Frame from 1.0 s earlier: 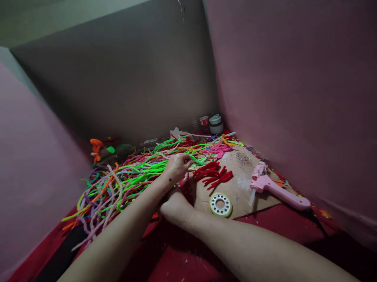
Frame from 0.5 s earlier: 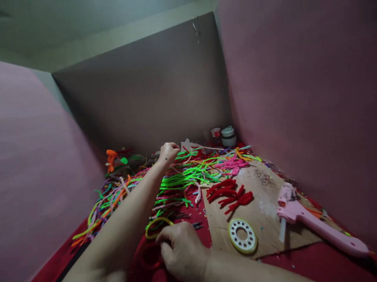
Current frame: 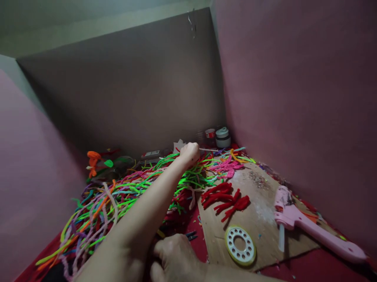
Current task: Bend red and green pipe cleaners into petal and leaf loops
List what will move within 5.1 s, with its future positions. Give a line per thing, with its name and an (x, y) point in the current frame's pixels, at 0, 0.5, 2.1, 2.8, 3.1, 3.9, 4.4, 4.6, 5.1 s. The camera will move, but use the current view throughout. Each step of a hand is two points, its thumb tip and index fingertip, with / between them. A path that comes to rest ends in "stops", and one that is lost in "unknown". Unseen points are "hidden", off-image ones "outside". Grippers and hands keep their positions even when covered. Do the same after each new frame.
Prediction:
long red pipe cleaner: hidden (184, 154) hidden (159, 189) (169, 208) (163, 211) (163, 206) (161, 211) (161, 241)
right hand: (154, 268)/(149, 268) (161, 266)/(153, 273) (160, 262)/(143, 269) (156, 222)/(153, 220) (180, 193)/(177, 198) (187, 190)/(179, 194) (191, 189)/(182, 194) (190, 187)/(186, 191) (181, 188)/(171, 203)

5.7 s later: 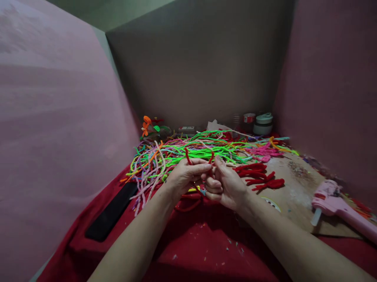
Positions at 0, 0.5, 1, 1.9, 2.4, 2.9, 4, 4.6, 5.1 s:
long red pipe cleaner: (200, 193) (201, 189) (255, 221) (220, 202) (218, 205) (217, 204) (217, 200) (218, 196) (216, 197)
scissors with red and yellow handles: (193, 196) (193, 196) (196, 195) (194, 172) (194, 172) (196, 172) (202, 179) stops
left hand: (209, 166)/(208, 168) (192, 156)/(190, 159) (191, 195)/(194, 193) (188, 183)/(196, 168) (187, 182)/(195, 168) (191, 182)/(197, 167) (196, 189)/(202, 175) (199, 187)/(200, 174) (199, 186)/(198, 171)
right hand: (213, 157)/(207, 175) (210, 165)/(212, 169) (223, 159)/(222, 162) (217, 159)/(218, 161) (215, 161)/(215, 161) (215, 163)/(216, 164) (216, 167)/(216, 171) (214, 170)/(216, 175) (215, 170)/(215, 174)

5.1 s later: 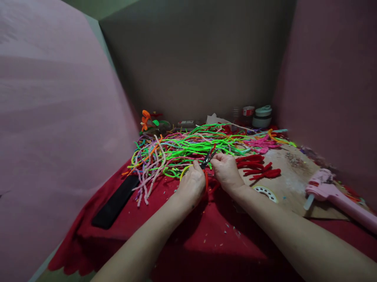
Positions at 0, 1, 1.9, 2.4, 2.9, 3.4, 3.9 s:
long red pipe cleaner: (214, 186) (210, 203) (214, 195) (213, 198) (209, 187) (201, 191) (201, 182)
scissors with red and yellow handles: (201, 168) (194, 171) (191, 175) stops
left hand: (197, 177)/(197, 163) (203, 176)/(208, 166) (204, 160)/(205, 162) (191, 152)/(189, 157) (219, 186)/(225, 174) (180, 144)/(190, 147) (210, 153)/(213, 156)
right hand: (213, 161)/(213, 165) (212, 152)/(208, 152) (207, 162)/(204, 168) (207, 161)/(207, 163) (222, 151)/(223, 150) (223, 145)/(222, 146) (209, 155)/(211, 159)

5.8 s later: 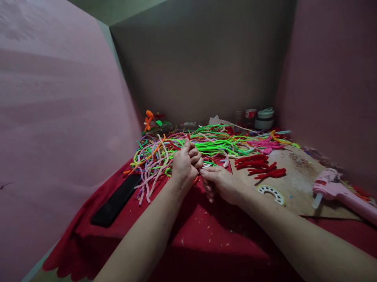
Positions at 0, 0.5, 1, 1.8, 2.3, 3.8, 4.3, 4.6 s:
long red pipe cleaner: (198, 168) (189, 165) (203, 140) (201, 149) (201, 146) (199, 153) (202, 152) (202, 153)
left hand: (187, 135)/(192, 147) (155, 129)/(164, 136) (198, 148)/(197, 147) (209, 151)/(207, 153) (212, 152)/(209, 158) (204, 147)/(197, 153) (210, 152)/(200, 159) (211, 153)/(201, 159)
right hand: (199, 173)/(207, 184) (198, 174)/(210, 185) (210, 156)/(215, 168) (210, 156)/(207, 167) (210, 160)/(212, 166) (206, 166)/(204, 168) stops

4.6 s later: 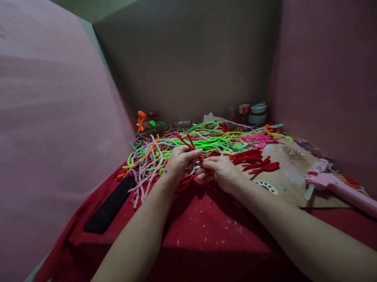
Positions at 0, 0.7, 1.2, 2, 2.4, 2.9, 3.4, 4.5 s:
long red pipe cleaner: (196, 152) (203, 153) (205, 157) (202, 152) (203, 153) (201, 152) (202, 163) (203, 159)
left hand: (204, 151)/(195, 158) (205, 159)/(207, 160) (201, 162)/(200, 168) (203, 158)/(202, 156) (203, 159)/(200, 164) (203, 155)/(200, 160) (203, 160)/(200, 165) (201, 162)/(202, 165)
right hand: (201, 165)/(201, 166) (204, 164)/(205, 163) (202, 166)/(205, 170) (203, 158)/(206, 163) (206, 161)/(205, 168) (204, 160)/(206, 164) (204, 157)/(202, 162) (206, 165)/(208, 170)

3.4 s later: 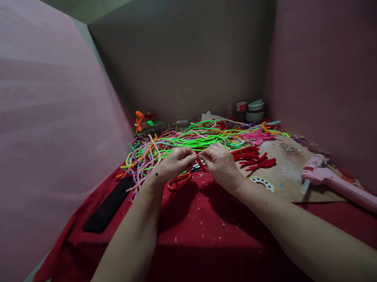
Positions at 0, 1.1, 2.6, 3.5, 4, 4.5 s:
long red pipe cleaner: (199, 161) (200, 157) (200, 155) (202, 153) (203, 154) (204, 156)
left hand: (200, 158)/(197, 163) (198, 160)/(199, 163) (203, 159)/(201, 155) (202, 156)/(198, 158) (208, 161)/(203, 164) (207, 164)/(204, 168)
right hand: (201, 155)/(199, 160) (203, 163)/(204, 168) (200, 155)/(203, 156) (206, 155)/(210, 153) (207, 156)/(210, 156) (206, 158)/(210, 158)

